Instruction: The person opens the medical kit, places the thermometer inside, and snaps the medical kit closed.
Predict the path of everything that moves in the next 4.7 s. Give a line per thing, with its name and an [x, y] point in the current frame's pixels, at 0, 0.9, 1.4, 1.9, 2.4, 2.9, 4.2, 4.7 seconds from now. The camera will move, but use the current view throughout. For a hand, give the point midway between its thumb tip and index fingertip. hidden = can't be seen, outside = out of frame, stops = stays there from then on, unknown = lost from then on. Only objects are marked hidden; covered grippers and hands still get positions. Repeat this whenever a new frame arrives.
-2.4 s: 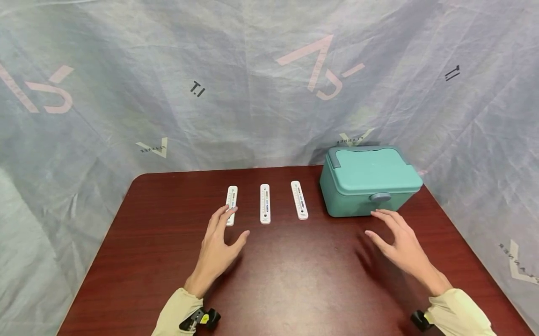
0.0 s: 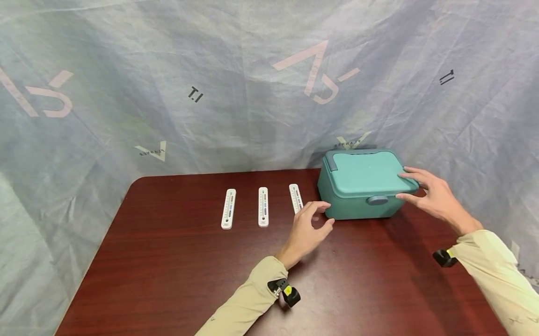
left hand: [334, 214] [363, 209] [374, 201] [377, 200] [376, 198] [379, 199] [377, 204] [377, 205]

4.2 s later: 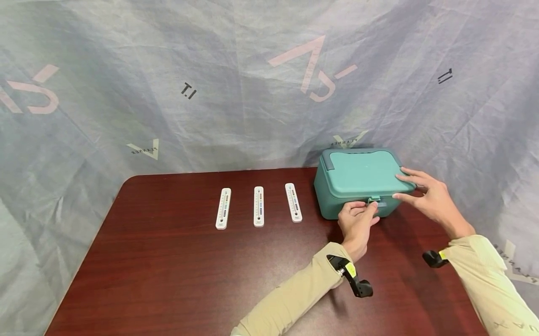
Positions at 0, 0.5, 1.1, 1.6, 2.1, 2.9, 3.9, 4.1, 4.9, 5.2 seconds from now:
left hand: [374, 204] [373, 205] [372, 209] [364, 209] [341, 195] [340, 190] [343, 185] [343, 181] [344, 170] [344, 161]
right hand: [397, 185] [398, 185] [398, 185] [398, 185] [398, 186] [408, 187] [415, 181] [417, 178] [421, 166] [424, 156]

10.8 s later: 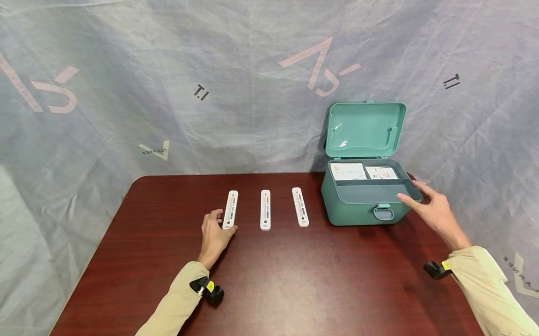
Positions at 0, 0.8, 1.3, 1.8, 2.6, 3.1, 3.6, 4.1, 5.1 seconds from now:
white flat thermometer: [230, 210] [236, 209] [240, 207] [257, 202] [281, 195] [296, 192] [307, 189] [319, 189] [336, 184]
left hand: [229, 219] [231, 220] [234, 218] [248, 216] [269, 206] [283, 203] [295, 200] [305, 198] [323, 192]

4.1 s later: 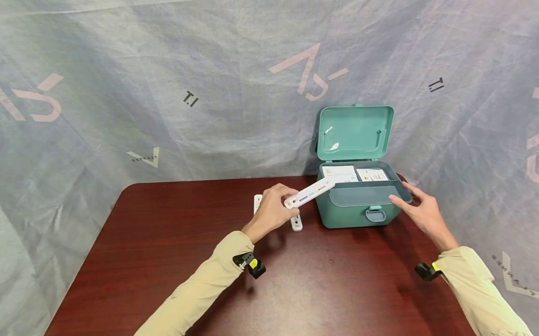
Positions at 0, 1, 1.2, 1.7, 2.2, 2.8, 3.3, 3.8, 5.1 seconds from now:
white flat thermometer: [310, 193] [326, 188] [329, 186] [337, 185] [344, 184] [352, 185] [357, 186] [360, 188] [361, 190]
left hand: [297, 202] [316, 195] [318, 193] [324, 191] [331, 189] [338, 188] [344, 188] [347, 189] [343, 191]

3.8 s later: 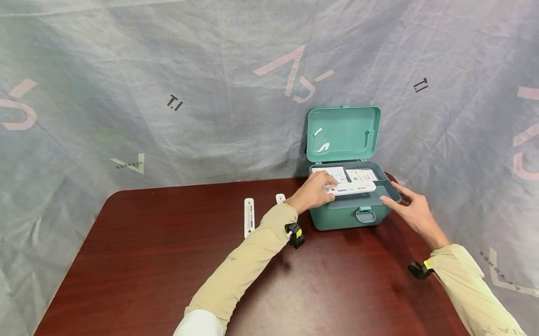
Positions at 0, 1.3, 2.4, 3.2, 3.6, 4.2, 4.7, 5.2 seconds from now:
left hand: [336, 190] [333, 192] [335, 187] [323, 187] [316, 193] [300, 199] [285, 203] [271, 209]

